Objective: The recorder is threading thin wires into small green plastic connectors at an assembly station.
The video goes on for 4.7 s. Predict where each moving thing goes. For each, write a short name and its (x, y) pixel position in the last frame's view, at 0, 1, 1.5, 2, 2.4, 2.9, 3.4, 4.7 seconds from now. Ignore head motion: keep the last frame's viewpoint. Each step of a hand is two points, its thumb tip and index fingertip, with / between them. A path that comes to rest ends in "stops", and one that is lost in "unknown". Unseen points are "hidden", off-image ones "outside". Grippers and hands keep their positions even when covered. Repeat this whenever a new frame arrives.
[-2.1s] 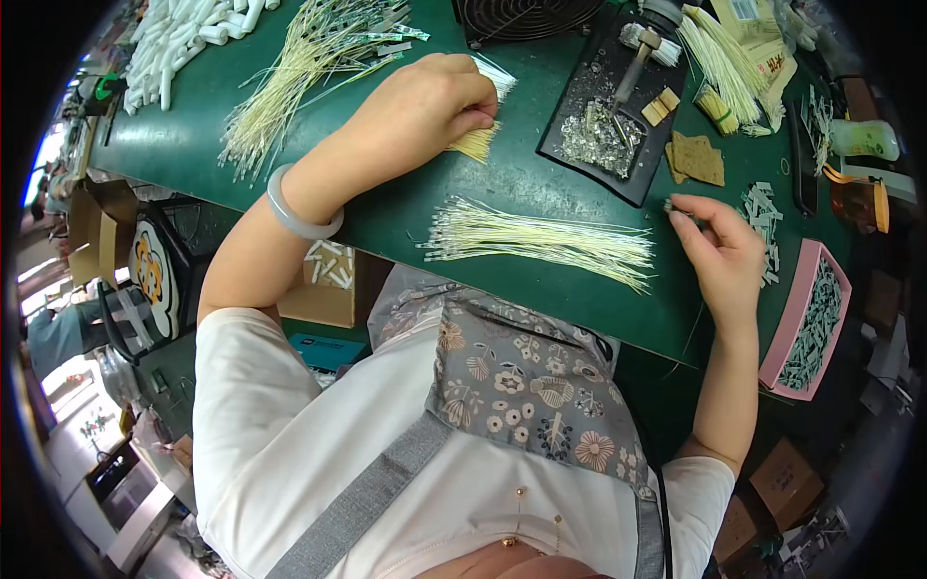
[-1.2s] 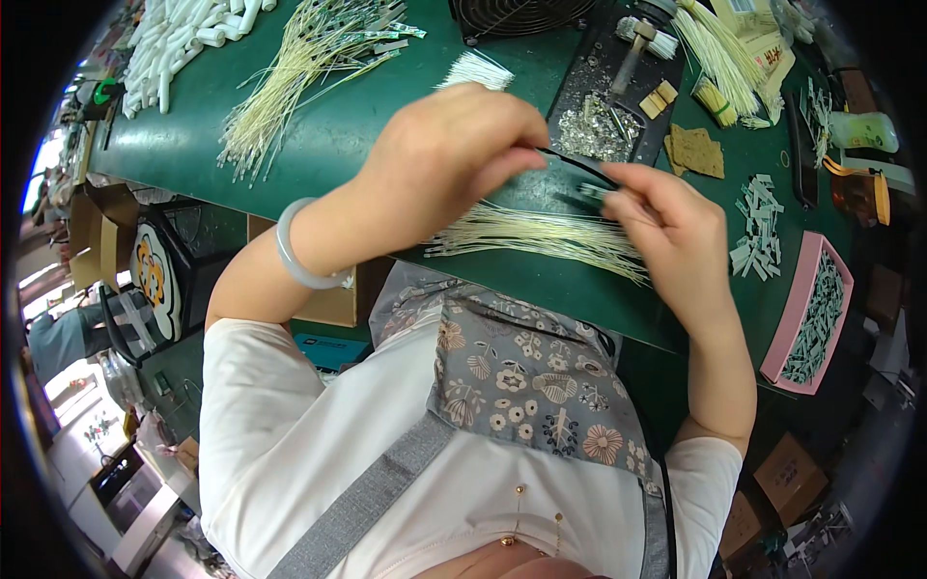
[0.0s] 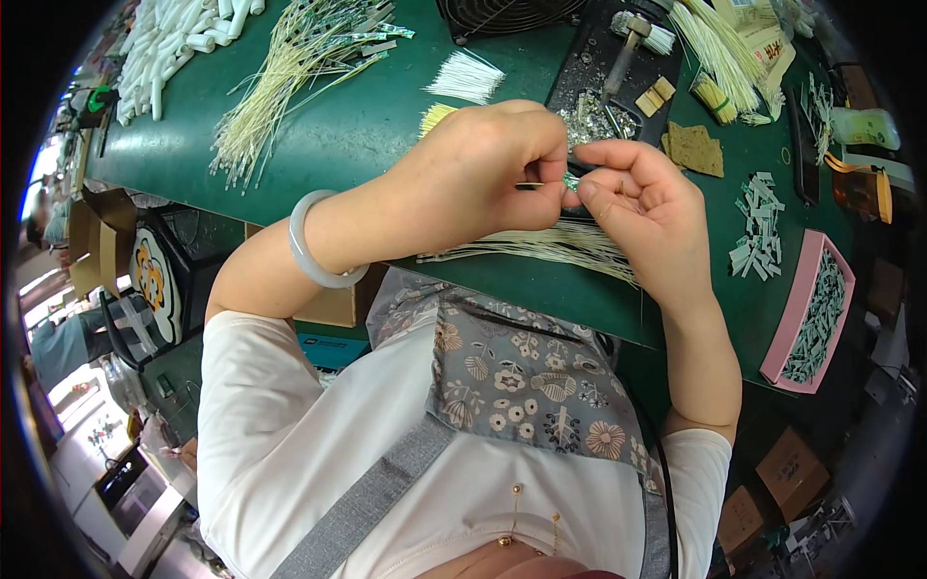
small green circuit board: (572, 182) (601, 139) (606, 125) (610, 119) (603, 126) (590, 164) (586, 168) (546, 190)
short yellow wire: (533, 184) hidden hidden hidden hidden (551, 167) hidden hidden
thin silver solder wire: hidden (622, 157) (620, 141) (617, 136) (620, 132) (609, 202) (610, 201) hidden
left hand: (536, 183)/(532, 174) (568, 146)/(559, 136) (573, 136)/(561, 124) (575, 133)/(563, 119) (566, 134)/(558, 122) (552, 164)/(543, 156) (552, 166)/(545, 148) (494, 166)/(493, 152)
right hand: (584, 187)/(576, 154) (615, 171)/(627, 163) (615, 155)/(631, 159) (618, 151)/(633, 149) (623, 150)/(637, 143) (593, 187)/(607, 155) (597, 188)/(604, 172) (562, 194)/(563, 184)

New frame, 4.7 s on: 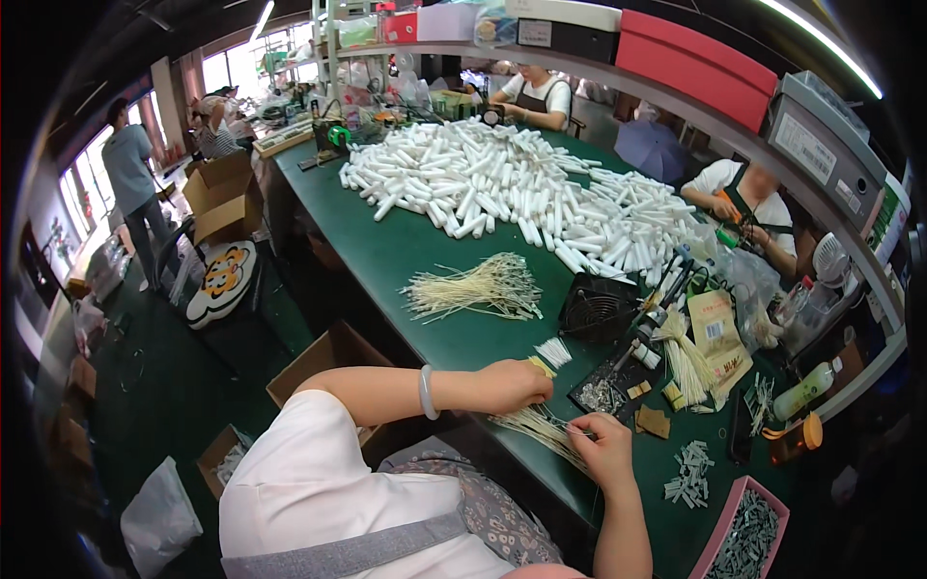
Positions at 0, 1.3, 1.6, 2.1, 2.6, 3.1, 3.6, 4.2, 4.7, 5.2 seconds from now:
small green circuit board: (562, 426) (568, 440) (570, 436) (575, 435) (580, 433) (586, 432) (579, 432) hidden hidden hidden
long pale wire with LED tip: (552, 415) (548, 405) (542, 400) (557, 423) (571, 417) (585, 410) (565, 400) (522, 387) (540, 410) (529, 428)
short yellow wire: hidden hidden hidden hidden hidden (582, 443) (576, 440) (521, 440) hidden hidden
thin silver solder wire: hidden hidden hidden hidden hidden (610, 436) (607, 432) (543, 429) hidden hidden
left hand: (538, 405)/(541, 398) (519, 382)/(521, 376) (504, 376)/(507, 371) (546, 414)/(557, 395) (558, 427)/(560, 420) (571, 406)/(566, 410) (556, 388)/(555, 383) (497, 383)/(499, 376) (476, 401)/(483, 393) (565, 401)/(567, 409)
right hand: (570, 430)/(573, 426) (573, 442)/(574, 437) (577, 440)/(576, 435) (566, 443)/(566, 436) (572, 441)/(574, 434) (600, 430)/(601, 422) (593, 429)/(593, 416) (546, 422)/(544, 393) (564, 430)/(561, 403) (551, 430)/(555, 425)

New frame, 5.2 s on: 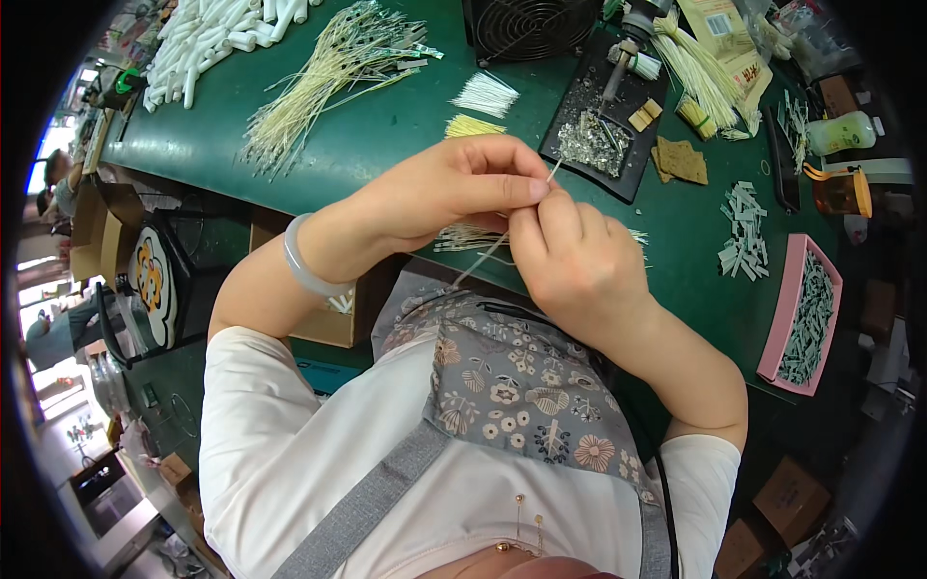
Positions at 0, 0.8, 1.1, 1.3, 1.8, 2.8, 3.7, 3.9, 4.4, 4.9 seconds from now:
small green circuit board: hidden (592, 202) (596, 193) (579, 204) (571, 196) (583, 175) (603, 146) (604, 143) (608, 132) (609, 131)
long pale wire with LED tip: (500, 243) (435, 209) (442, 210) (448, 208) (573, 179) hidden hidden hidden hidden hidden
thin silver solder wire: hidden (626, 227) (626, 210) (617, 204) (616, 206) (611, 187) (611, 161) (610, 157) (616, 150) (615, 146)
left hand: (537, 184)/(546, 191) (532, 168)/(513, 189) (547, 172)/(530, 194) (555, 172)/(538, 195) (561, 186)/(555, 172) (560, 186)/(557, 179) (575, 158)/(568, 149) (575, 156)/(568, 147) (584, 142)/(570, 135) (583, 139)/(571, 134)
right hand: (536, 228)/(538, 219) (612, 196)/(612, 186) (602, 198)/(602, 182) (586, 197)/(588, 181) (582, 185)/(586, 177) (591, 182)/(583, 164) (612, 174)/(625, 171) (614, 170)/(626, 169) (614, 162)/(628, 165) (613, 160)/(628, 160)

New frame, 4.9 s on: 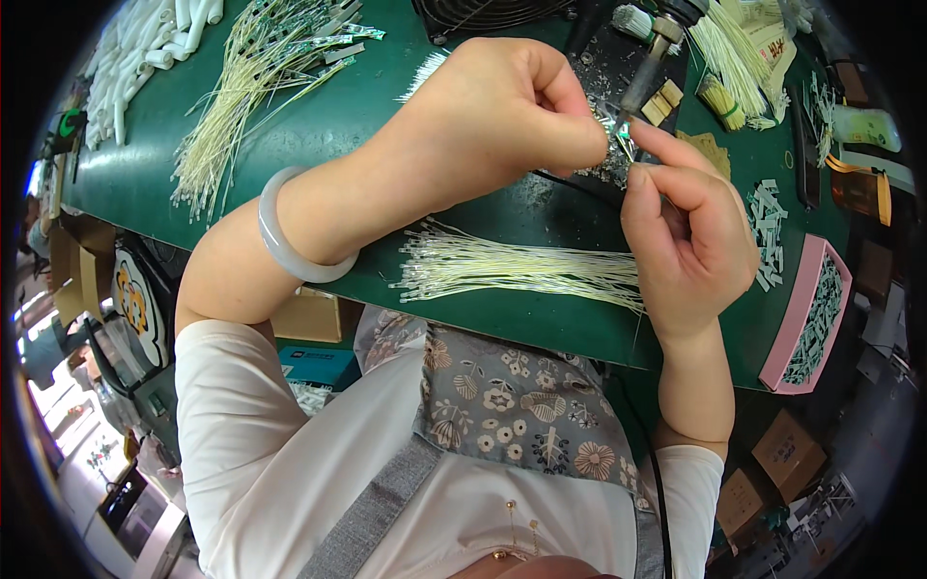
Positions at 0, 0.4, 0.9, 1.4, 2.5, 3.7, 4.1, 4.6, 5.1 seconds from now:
small green circuit board: (621, 132) (605, 143) (601, 146) (595, 152) (618, 135) (599, 207) (575, 203) (567, 197) (560, 200)
thin silver solder wire: (629, 153) (620, 166) (616, 165) (618, 171) (631, 155) (652, 222) (623, 226) (617, 219) (609, 215)
left hand: (586, 143)/(569, 133) (566, 156)/(556, 145) (566, 158)/(555, 151) (564, 154)/(550, 147) (577, 137)/(563, 125) (562, 217)/(555, 204) (475, 89)/(465, 68) (440, 80)/(444, 68) (453, 99)/(453, 73)
right hand: (625, 171)/(646, 177) (622, 178)/(640, 184) (619, 179)/(635, 185) (616, 180)/(629, 184) (632, 165)/(645, 167) (615, 225)/(640, 206) (589, 229)/(603, 208) (590, 220)/(603, 204) (586, 219)/(593, 200)

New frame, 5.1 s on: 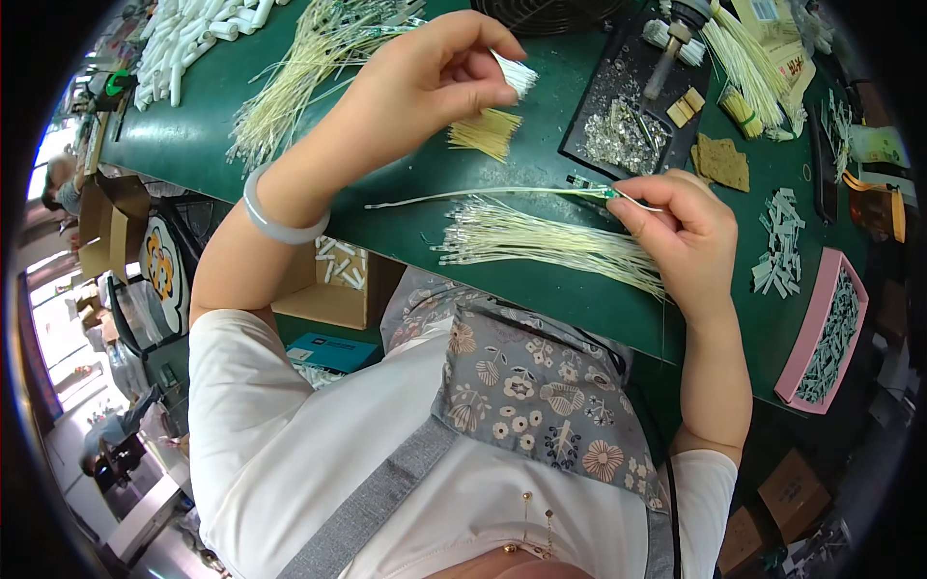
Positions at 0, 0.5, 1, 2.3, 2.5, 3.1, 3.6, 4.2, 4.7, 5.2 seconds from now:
small green circuit board: (592, 187) (616, 191) (624, 173) (632, 128) (635, 121) (638, 118) (631, 123) hidden hidden hidden
short white wire: (500, 61) (581, 176) hidden hidden hidden hidden hidden hidden hidden hidden
thin silver solder wire: (636, 203) (643, 201) (655, 179) (644, 146) (647, 140) (650, 135) (642, 139) hidden hidden (718, 214)
left hand: (503, 88)/(504, 66) (590, 200)/(582, 186) (601, 183)/(593, 169) (612, 136)/(599, 124) (621, 134)/(605, 117) (631, 126)/(609, 115) (614, 134)/(597, 119) outside (441, 56)/(433, 40) (515, 103)/(509, 89)
right hand: (615, 205)/(622, 188) (617, 203)/(625, 183) (630, 180)/(629, 169) (646, 164)/(652, 163) (649, 157)/(655, 156) (653, 152)/(659, 147) (650, 156)/(653, 152) (799, 195)/(799, 182) (795, 194)/(796, 179) (696, 211)/(701, 182)

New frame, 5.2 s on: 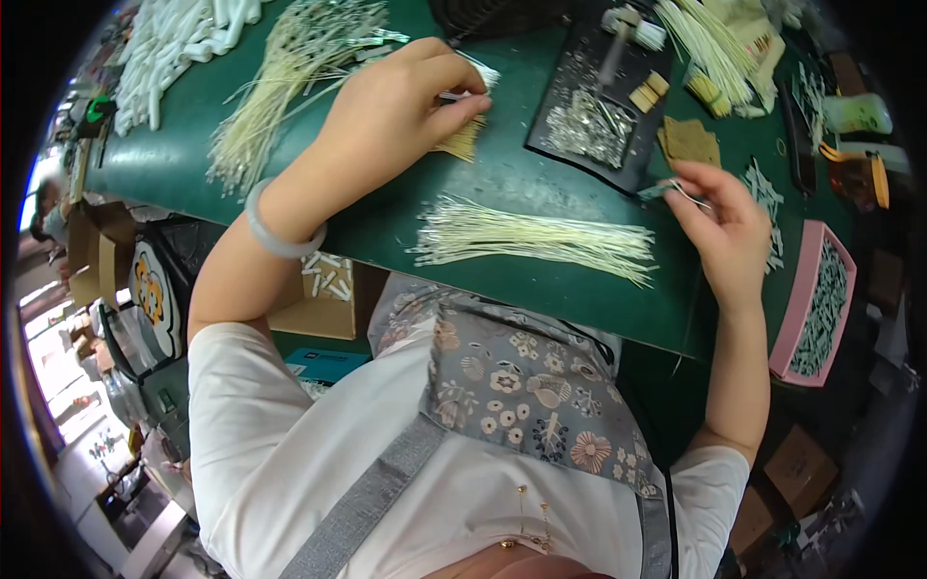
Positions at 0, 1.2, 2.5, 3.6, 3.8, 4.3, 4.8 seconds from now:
thin silver solder wire: (692, 198) (655, 191) (604, 184) (622, 141) (628, 159) (622, 132) (620, 124)
small green circuit board: (656, 190) (621, 181) (576, 178) (591, 136) (598, 136) (603, 117) (608, 109)
left hand: (481, 106)/(474, 93) (465, 114)/(457, 105) (548, 172)/(548, 160) (560, 150)/(548, 140) (565, 145)/(555, 137) (567, 124)/(558, 119) (585, 117)/(561, 114)
right hand: (669, 197)/(673, 168) (640, 194)/(635, 177) (585, 186)/(576, 170) (634, 165)/(638, 159) (617, 162)/(628, 152) (620, 146)/(628, 137) (625, 138)/(632, 130)

